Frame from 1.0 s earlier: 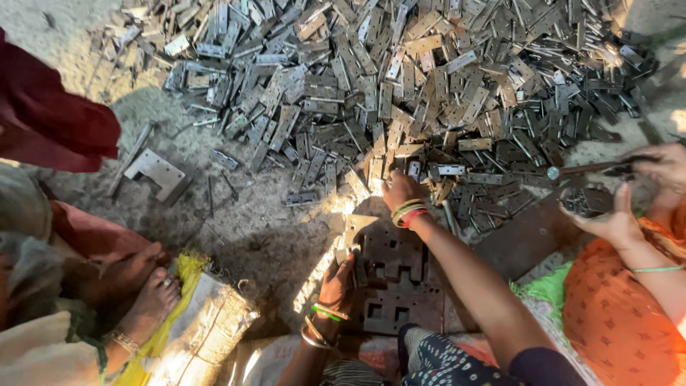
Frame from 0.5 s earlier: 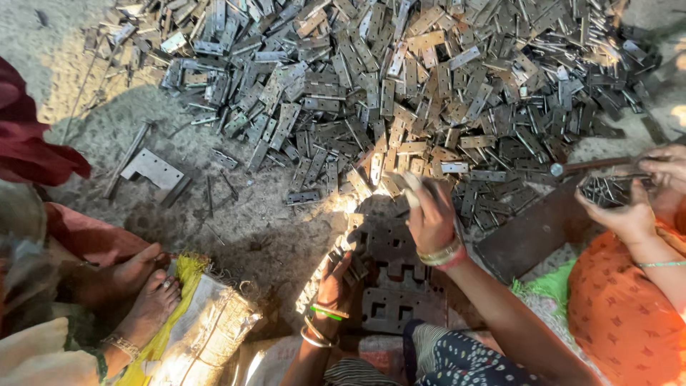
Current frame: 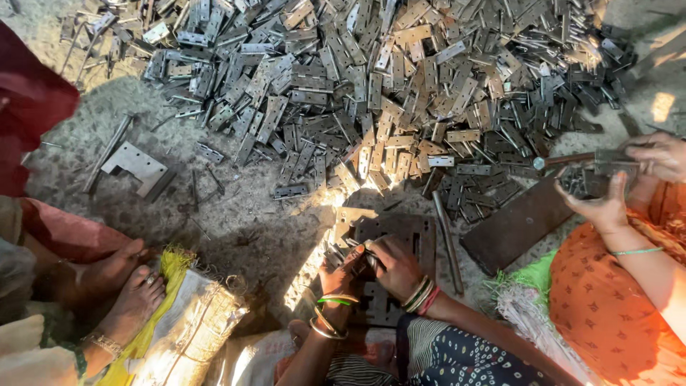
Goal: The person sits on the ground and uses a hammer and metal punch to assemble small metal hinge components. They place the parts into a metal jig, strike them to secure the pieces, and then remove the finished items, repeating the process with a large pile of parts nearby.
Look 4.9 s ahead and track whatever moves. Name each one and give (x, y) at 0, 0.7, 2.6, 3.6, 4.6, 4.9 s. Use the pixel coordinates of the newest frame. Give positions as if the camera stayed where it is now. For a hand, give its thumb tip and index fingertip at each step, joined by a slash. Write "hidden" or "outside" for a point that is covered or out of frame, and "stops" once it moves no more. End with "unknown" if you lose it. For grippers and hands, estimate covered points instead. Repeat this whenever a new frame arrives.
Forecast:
metal rod used as a hammer: (447, 242) (447, 242) (454, 282) (404, 259) (404, 252) (415, 202)
left hand: (358, 250)/(352, 245) (359, 255)/(354, 246) (336, 241)/(341, 242) (336, 245)/(339, 243) stops
right hand: (377, 258)/(373, 240) (381, 261)/(376, 256) (594, 160)/(568, 160) (450, 263)/(452, 244) (439, 278)/(444, 270) (450, 235)/(453, 233)

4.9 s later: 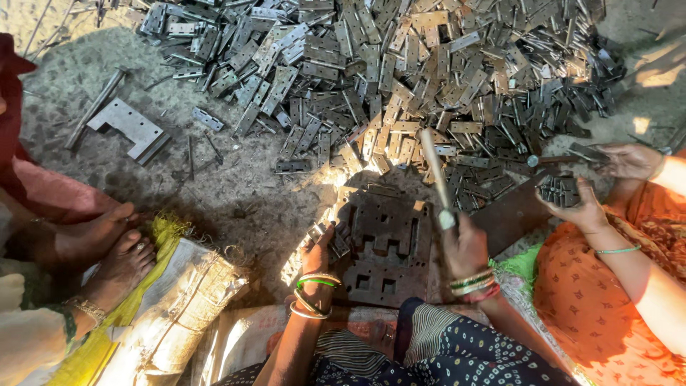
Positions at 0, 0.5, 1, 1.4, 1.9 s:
metal rod used as a hammer: (437, 178) (423, 202) (411, 199) (435, 188) hidden
right hand: (444, 223)/(447, 221) (443, 217)/(455, 223) (442, 217)/(446, 214) (453, 216)/(460, 216) (393, 180)/(380, 171)

